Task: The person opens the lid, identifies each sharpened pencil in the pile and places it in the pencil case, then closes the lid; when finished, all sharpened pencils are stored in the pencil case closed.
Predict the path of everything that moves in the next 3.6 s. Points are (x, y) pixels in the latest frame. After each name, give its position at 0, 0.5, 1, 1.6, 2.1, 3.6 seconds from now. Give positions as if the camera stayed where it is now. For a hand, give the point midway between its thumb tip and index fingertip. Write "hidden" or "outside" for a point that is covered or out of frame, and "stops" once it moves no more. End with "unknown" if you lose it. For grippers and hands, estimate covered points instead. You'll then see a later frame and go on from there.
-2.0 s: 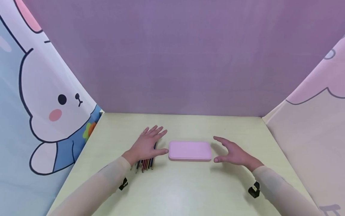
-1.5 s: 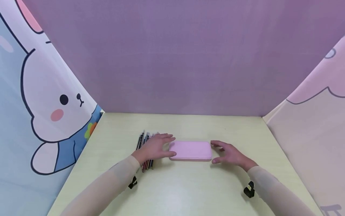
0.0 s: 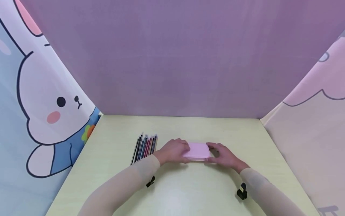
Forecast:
left hand: (189, 157) (189, 156) (187, 156) (189, 155) (192, 152) (182, 141)

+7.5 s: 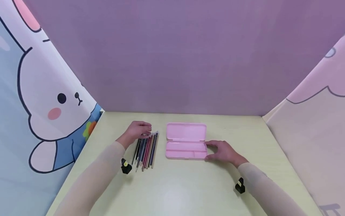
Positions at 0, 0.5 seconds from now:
left hand: (150, 127) (137, 139)

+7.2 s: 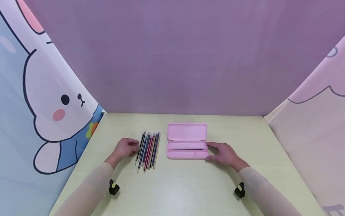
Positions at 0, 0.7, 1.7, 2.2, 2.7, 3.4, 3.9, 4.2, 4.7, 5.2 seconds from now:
dark pencil with white eraser: (140, 148) (139, 147) (136, 144) (142, 136) (166, 133) (185, 141) (186, 146) stops
left hand: (138, 146) (138, 147) (135, 145) (141, 137) (163, 134) (182, 142) (185, 146) stops

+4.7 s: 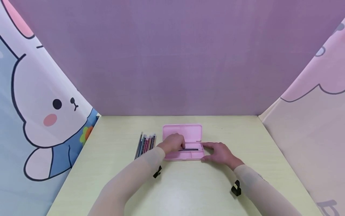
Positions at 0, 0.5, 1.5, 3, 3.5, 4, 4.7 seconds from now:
thin black pencil: (138, 147) (138, 147) (138, 147) (139, 149) (138, 147) (138, 148) (141, 138)
left hand: (182, 149) (183, 148) (154, 137) (137, 146) (137, 145) (136, 145) (139, 136)

